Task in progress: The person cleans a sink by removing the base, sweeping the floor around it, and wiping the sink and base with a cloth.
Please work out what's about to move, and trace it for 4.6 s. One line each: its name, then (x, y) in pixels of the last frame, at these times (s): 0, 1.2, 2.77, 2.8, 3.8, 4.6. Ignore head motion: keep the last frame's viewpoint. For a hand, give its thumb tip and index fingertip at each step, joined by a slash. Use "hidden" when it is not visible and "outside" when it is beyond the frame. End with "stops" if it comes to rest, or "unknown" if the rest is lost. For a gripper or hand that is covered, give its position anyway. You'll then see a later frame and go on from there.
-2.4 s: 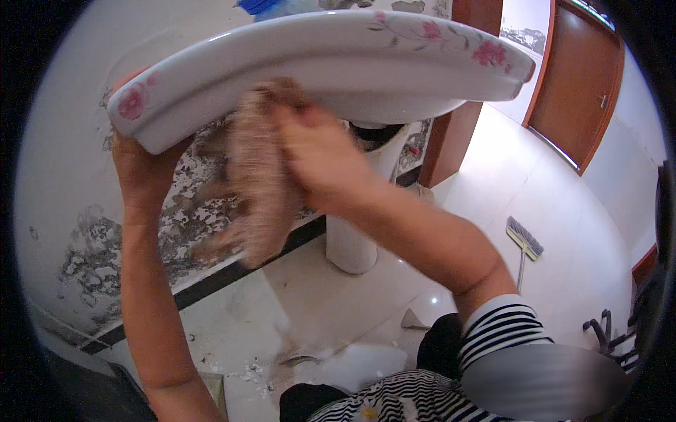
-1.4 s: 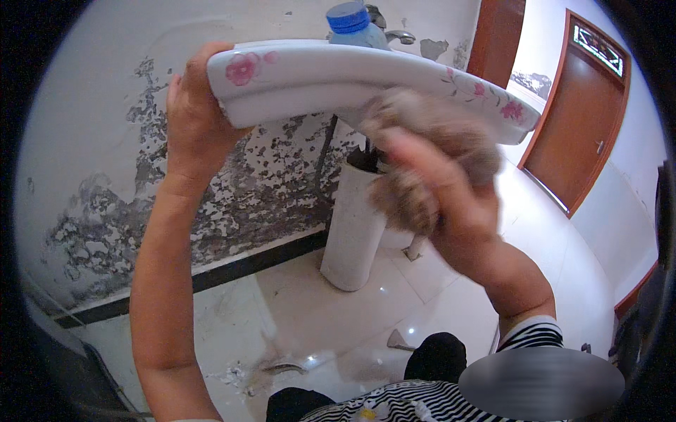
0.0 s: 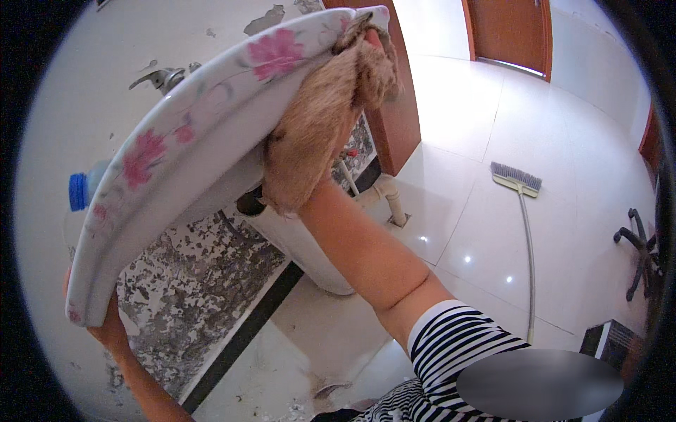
brown cleaning cloth: (322, 116) (346, 107) (216, 264) (229, 249) (184, 199) (283, 326)
left hand: (108, 284)/(81, 273) (99, 288)/(80, 279) (104, 286)/(85, 276) (105, 285)/(85, 275) (122, 265)/(85, 260) (302, 332)/(250, 299)
right hand: (314, 93)/(309, 64) (363, 62)/(350, 61) (214, 253)/(199, 233) (234, 233)/(217, 214) (190, 205)/(175, 203) (277, 321)/(249, 282)

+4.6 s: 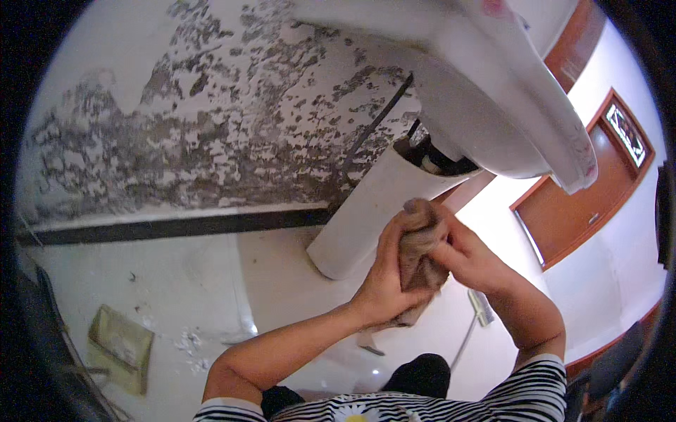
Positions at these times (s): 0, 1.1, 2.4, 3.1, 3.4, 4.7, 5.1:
brown cleaning cloth: (419, 258) (386, 51) (454, 80) (315, 28) (362, 40) (401, 51) (305, 29)
left hand: (428, 275)/(402, 213) (426, 66)/(401, 47) (433, 60)/(446, 43) (322, 24)/(348, 9) (381, 39)/(362, 25) (395, 47)/(408, 29) (300, 15)/(317, 4)
right hand: (429, 251)/(427, 202) (576, 130)/(568, 105) (571, 121)/(566, 99) (574, 125)/(568, 104) (568, 119)/(561, 102) (567, 119)/(561, 100) (577, 136)/(572, 115)

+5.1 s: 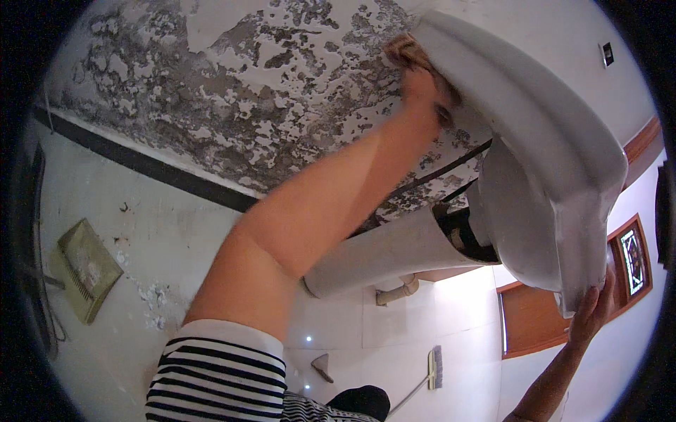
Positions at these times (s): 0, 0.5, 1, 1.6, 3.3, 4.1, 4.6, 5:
brown cleaning cloth: (420, 65) (445, 61) (563, 153) (520, 279) (409, 231) (393, 219) (420, 253) (395, 255)
white ceramic sink pedestal: (386, 253) (386, 253) (386, 253) (386, 253) (386, 253) (401, 247) (402, 240) (387, 233)
left hand: (423, 50)/(443, 47) (447, 51)/(447, 47) (558, 158)/(574, 126) (513, 275)/(516, 235) (409, 237)/(415, 215) (402, 222)/(401, 203) (432, 251)/(430, 227) (406, 254)/(406, 238)
right hand: (595, 286)/(599, 263) (593, 282)/(594, 261) (591, 277)/(593, 259) (589, 272)/(594, 254) (589, 265)/(609, 247) (446, 252)/(464, 240) (434, 254)/(465, 246) (432, 256)/(462, 244)

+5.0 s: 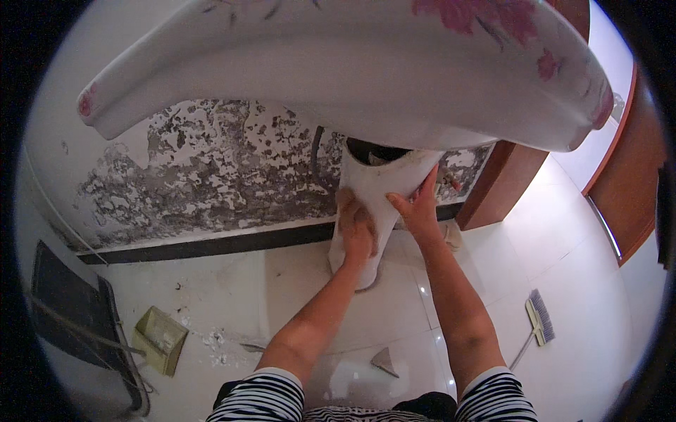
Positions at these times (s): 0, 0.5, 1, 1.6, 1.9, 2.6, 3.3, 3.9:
brown cleaning cloth: (355, 216) (360, 213) (362, 252) (360, 207) (346, 269) (343, 262) (333, 267) (343, 247)
white ceramic sink pedestal: (375, 200) (380, 206) (380, 200) (352, 228) (342, 228) (350, 221) (368, 219) (369, 220)
left hand: (366, 210)/(357, 193) (357, 203)/(356, 191) (358, 233)/(357, 227) (370, 205)/(359, 195) (355, 253)/(355, 248) (351, 249)/(347, 243) (342, 257)/(341, 252) (354, 236)/(351, 227)
right hand: (390, 195)/(433, 161) (392, 198)/(434, 163) (413, 187)/(446, 161) (432, 174)/(445, 159) (425, 178)/(461, 153) (459, 191)/(453, 167) (468, 198)/(469, 174) (475, 201)/(477, 177)

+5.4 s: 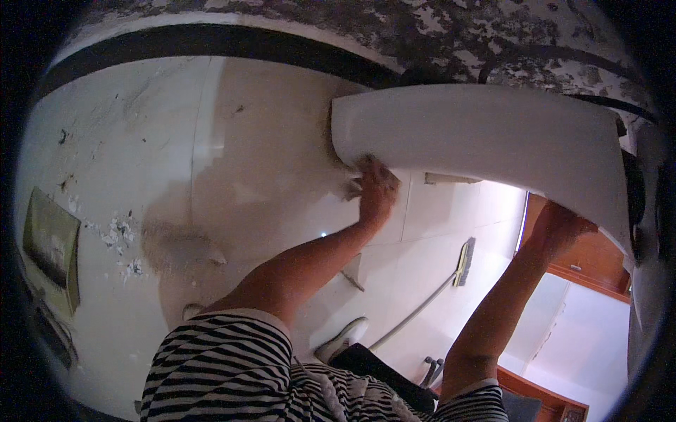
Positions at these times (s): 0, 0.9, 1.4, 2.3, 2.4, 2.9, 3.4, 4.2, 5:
brown cleaning cloth: (372, 179) (546, 197) (413, 174) (367, 199) (363, 201) (339, 156) (523, 193) (319, 155) (351, 161)
white ceramic sink pedestal: (486, 137) (497, 145) (500, 152) (492, 160) (489, 163) (465, 164) (452, 154) (454, 151) (466, 88)
left hand: (385, 180)/(379, 165) (497, 109)/(501, 87) (511, 127)/(508, 96) (524, 113)/(507, 99) (520, 119)/(505, 103) (498, 97)/(491, 89) (496, 85)/(489, 86) (512, 97)/(489, 76) (481, 71)/(466, 56)
right hand: (583, 217)/(590, 191) (538, 201)/(555, 187) (389, 179)/(377, 160) (337, 166)/(344, 152) (352, 195)/(359, 180) (385, 164)/(379, 154) (556, 212)/(559, 195) (359, 172)/(359, 175) (382, 171)/(382, 166)

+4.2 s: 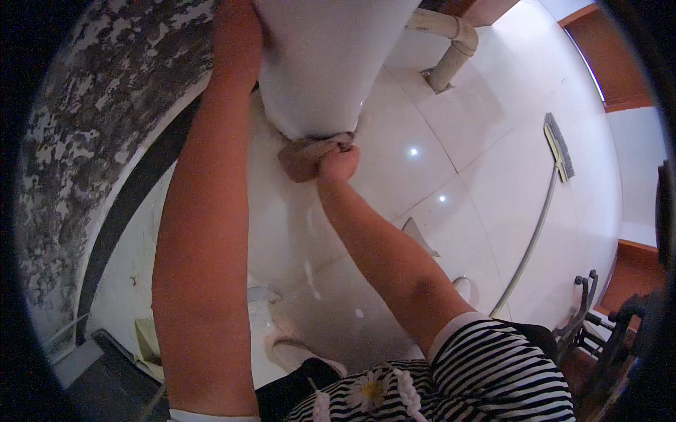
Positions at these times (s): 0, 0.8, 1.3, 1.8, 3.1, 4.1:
brown cleaning cloth: (309, 156) (346, 135) (371, 114) (405, 118) stops
white ceramic sink pedestal: (322, 53) outside outside outside (128, 9) (175, 0)
left hand: outside outside (188, 27)/(220, 18) unknown
right hand: (335, 144)/(341, 145) (361, 123)/(362, 117) (381, 86)/(373, 70) (339, 61)/(357, 1) (306, 68)/(302, 76) (328, 24)/(314, 32)

